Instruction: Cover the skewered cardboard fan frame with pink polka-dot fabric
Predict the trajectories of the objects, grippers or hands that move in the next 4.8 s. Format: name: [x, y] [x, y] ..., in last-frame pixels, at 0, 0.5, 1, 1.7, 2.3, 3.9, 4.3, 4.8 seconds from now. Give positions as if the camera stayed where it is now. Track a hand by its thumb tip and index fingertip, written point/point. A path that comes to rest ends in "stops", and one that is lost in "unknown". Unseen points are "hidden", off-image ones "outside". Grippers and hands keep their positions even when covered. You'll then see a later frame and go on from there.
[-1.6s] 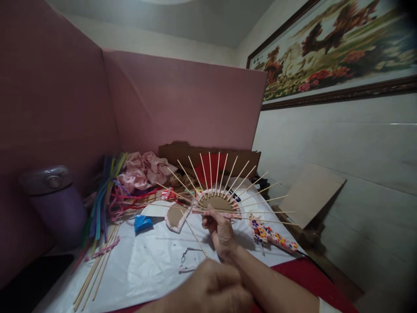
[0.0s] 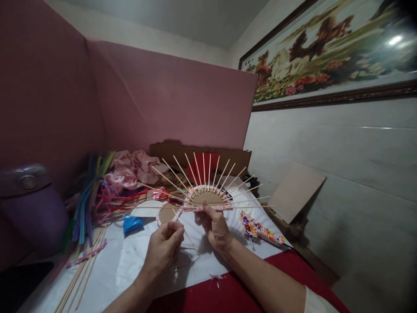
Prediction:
left hand: [188, 226]/[183, 232] [190, 228]/[188, 238] [220, 305]/outside [203, 246]/[194, 259] [201, 250]/[195, 268] [252, 283]/[257, 298] [204, 239]/[202, 246] [199, 234]/[196, 255]
right hand: [203, 201]/[201, 210] [197, 208]/[197, 217] [201, 205]/[201, 211] [201, 206]/[200, 213] [203, 205]/[203, 211] [198, 208]/[197, 218] stops

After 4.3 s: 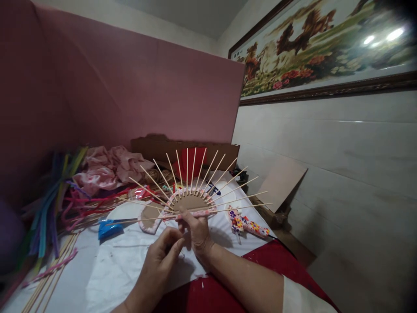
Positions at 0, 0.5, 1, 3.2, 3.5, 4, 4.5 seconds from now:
cardboard fan frame with skewers: [190, 203] [190, 205] [188, 205] [183, 211] stops
left hand: [187, 241]/[185, 249] [180, 236]/[178, 259] [186, 239]/[187, 240] [189, 174]/[189, 181] [186, 163]/[188, 166] [196, 163]/[197, 172] [185, 190]/[189, 190]
right hand: [181, 209]/[179, 220] [180, 210]/[179, 221] [180, 211]/[179, 220] [169, 220]/[173, 227] stops

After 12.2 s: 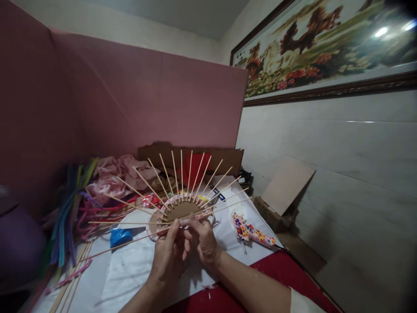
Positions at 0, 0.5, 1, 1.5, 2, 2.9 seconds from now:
cardboard fan frame with skewers: [184, 211] [174, 216] [164, 216] [162, 218] [166, 223] [165, 222]
left hand: [183, 220]/[190, 234] [184, 223]/[186, 227] [175, 221]/[179, 223] [169, 223]/[177, 228] [175, 228]/[181, 233] [174, 226]/[181, 229]
right hand: [190, 215]/[183, 226] [190, 214]/[181, 228] [184, 227]/[176, 232] [180, 230]/[172, 237] [180, 228]/[179, 233] [180, 228]/[175, 240]

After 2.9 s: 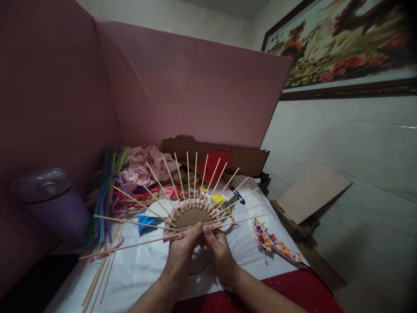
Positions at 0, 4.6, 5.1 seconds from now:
cardboard fan frame with skewers: [191, 218] [8, 219] [17, 216]
left hand: [201, 224]/[206, 228] [78, 206]/[64, 238] [81, 208]/[68, 240]
right hand: [205, 227]/[200, 238] [126, 252]/[132, 241] [112, 271]/[119, 268]

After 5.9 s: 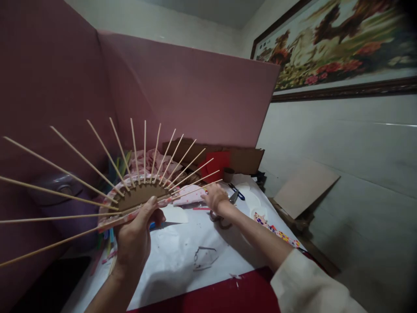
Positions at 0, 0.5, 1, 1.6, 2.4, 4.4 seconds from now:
cardboard fan frame with skewers: [135, 198] [149, 206] [149, 210] [145, 211] [155, 210] hidden
pink polka-dot fabric semicircle: [190, 195] [190, 195] [190, 195] [186, 195] [200, 209] [190, 199]
left hand: [159, 199]/[158, 209] [164, 210]/[166, 208] [167, 213]/[168, 214] [163, 213]/[164, 218] [161, 209]/[162, 206] unknown
right hand: [202, 195]/[205, 193] [256, 209]/[254, 214] [201, 207]/[199, 206] [199, 198]/[197, 196] [209, 209]/[202, 207] [209, 192]/[201, 184]

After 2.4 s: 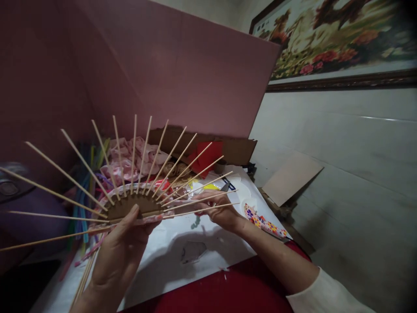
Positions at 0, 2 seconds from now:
pink polka-dot fabric semicircle: [184, 206] [176, 193]
right hand: [196, 203]/[189, 201] [197, 184]/[190, 176]

